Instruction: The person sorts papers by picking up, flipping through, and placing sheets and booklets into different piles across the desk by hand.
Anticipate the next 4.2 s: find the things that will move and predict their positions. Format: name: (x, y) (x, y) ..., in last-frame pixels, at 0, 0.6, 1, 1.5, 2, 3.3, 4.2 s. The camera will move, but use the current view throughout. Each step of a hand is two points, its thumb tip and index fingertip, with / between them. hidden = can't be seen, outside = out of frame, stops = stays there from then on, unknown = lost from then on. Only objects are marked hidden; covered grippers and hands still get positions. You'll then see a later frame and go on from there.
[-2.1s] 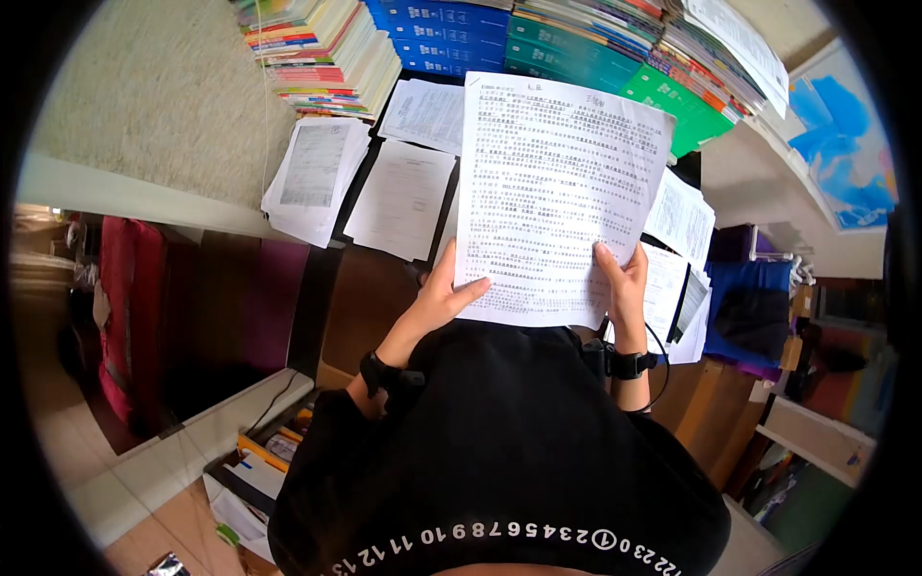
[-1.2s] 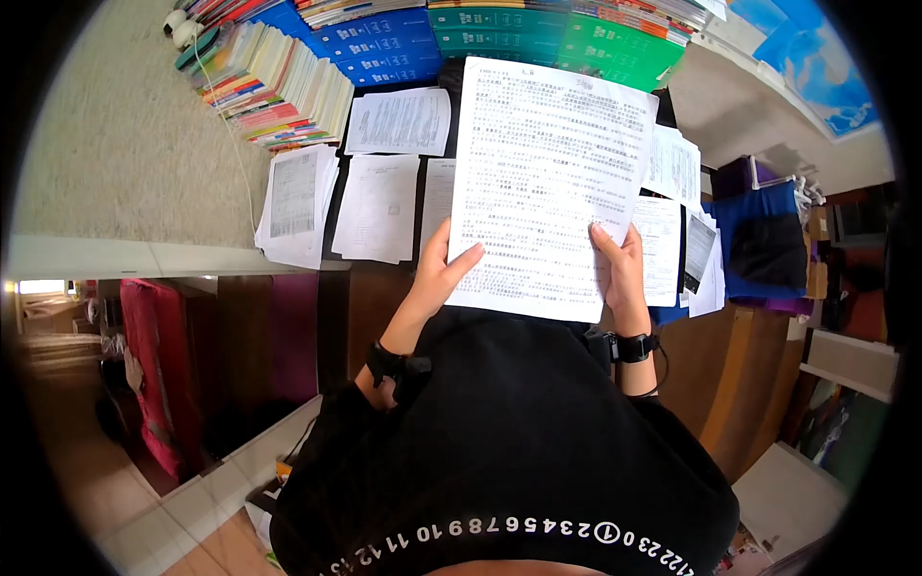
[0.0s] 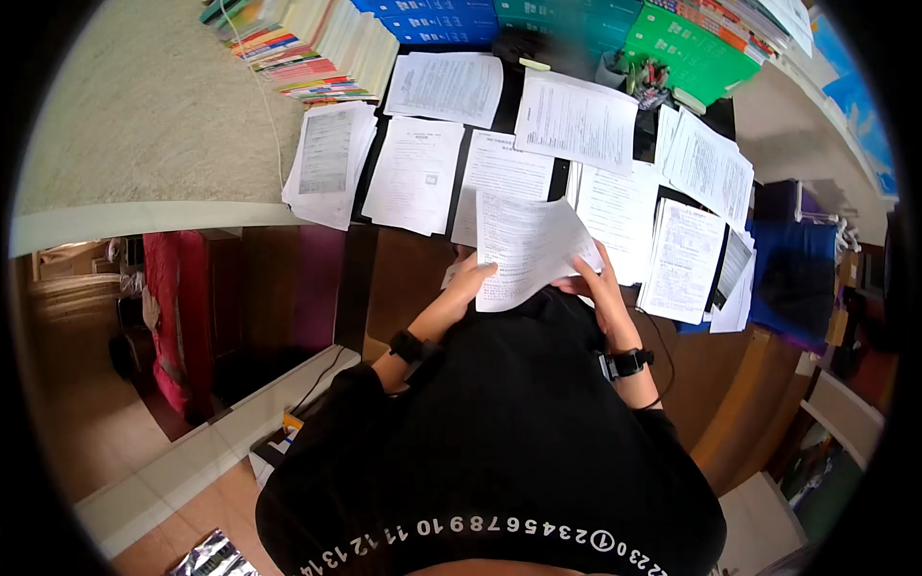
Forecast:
stapled printed text sheets: (530, 248) (501, 212) (478, 233) (518, 213) (706, 377) (682, 269) (543, 192)
left hand: (495, 265)/(500, 253) (451, 243)/(459, 238) (411, 249)/(418, 245) (436, 223)/(432, 192) (490, 260)/(488, 213) (464, 188)/(485, 189) (437, 129)/(437, 106)
right hand: (575, 256)/(583, 239) (534, 250)/(530, 243) (519, 232)/(514, 238) (571, 230)/(565, 228) (677, 406)/(681, 402) (694, 319)/(690, 311) (578, 211)/(584, 204)

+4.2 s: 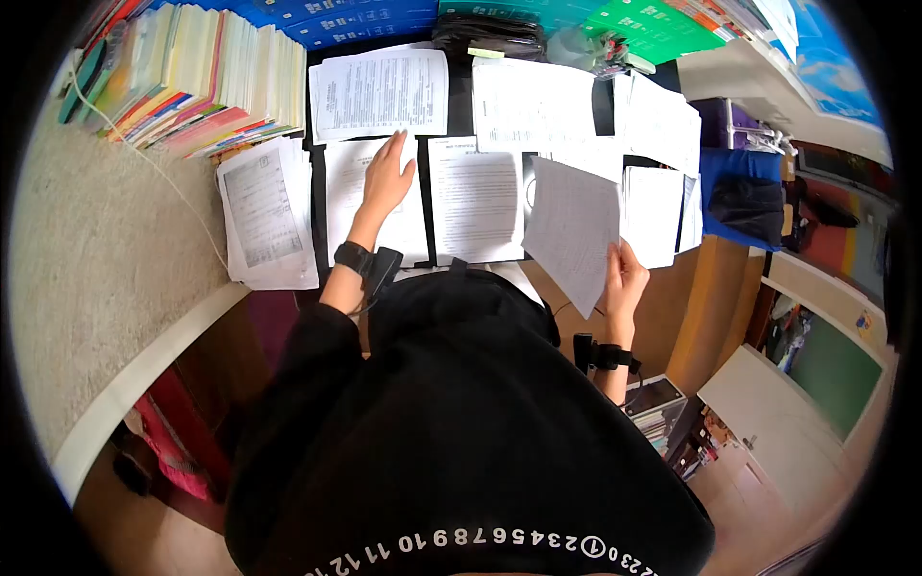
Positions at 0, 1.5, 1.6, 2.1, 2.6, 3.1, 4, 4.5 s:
stapled printed text sheets: (573, 230) (536, 168) (507, 144) (373, 91) stops
left hand: (414, 163)/(403, 133) (475, 212)/(476, 203) (427, 195)/(432, 186) (308, 256)/(292, 251) (299, 252)/(276, 245) (295, 260)/(278, 254) (297, 265)/(257, 267) (296, 265)/(257, 269)
right hand: (614, 247)/(614, 236) (625, 173)/(614, 163) (601, 155)/(594, 144) (487, 79)/(487, 78) (422, 160)/(418, 177) (376, 205)/(379, 208) (404, 214)/(406, 211) (405, 223)/(406, 217)

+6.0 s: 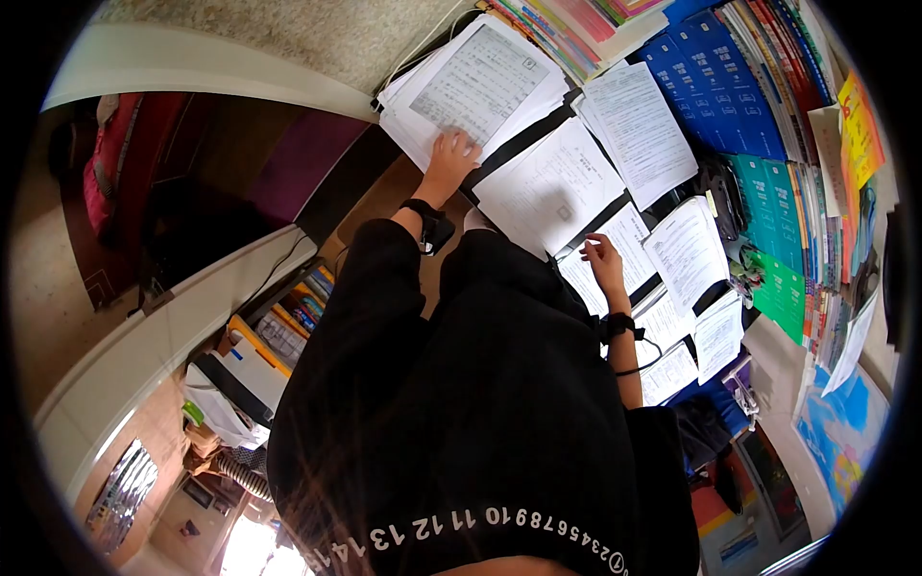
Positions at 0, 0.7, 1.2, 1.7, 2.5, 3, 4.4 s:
gray photocopied handwritten sheet: (478, 84) (478, 84) (482, 79) (483, 84) (485, 89) (484, 91) (495, 131)
left hand: (477, 165)/(476, 148) (477, 161)/(475, 150) (469, 130)/(473, 118) (483, 135)/(477, 135) (485, 147)/(478, 139) (493, 153)/(481, 133) (499, 181)/(506, 169)
right hand: (586, 244)/(587, 237) (585, 249)/(585, 243) (580, 250)/(583, 243) (568, 226)/(566, 221) (506, 137)/(500, 144) (512, 136)/(496, 138) (556, 136)/(519, 130)

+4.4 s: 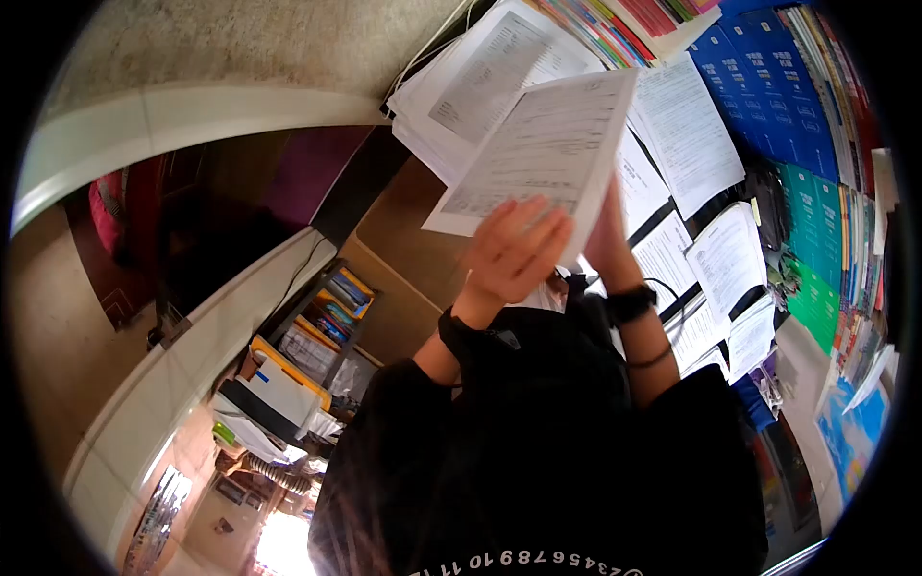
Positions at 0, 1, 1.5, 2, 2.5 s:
gray photocopied handwritten sheet: (540, 156) (637, 415) (492, 462) (325, 459) (268, 415)
left hand: (554, 238)/(564, 225) (588, 445)/(587, 421) (459, 478)/(452, 468) (317, 479)/(309, 468) (285, 437)/(279, 428)
right hand: (616, 165)/(568, 150) (678, 427)/(676, 404) (518, 475)/(507, 454) (320, 469)/(300, 450) (265, 425)/(247, 406)

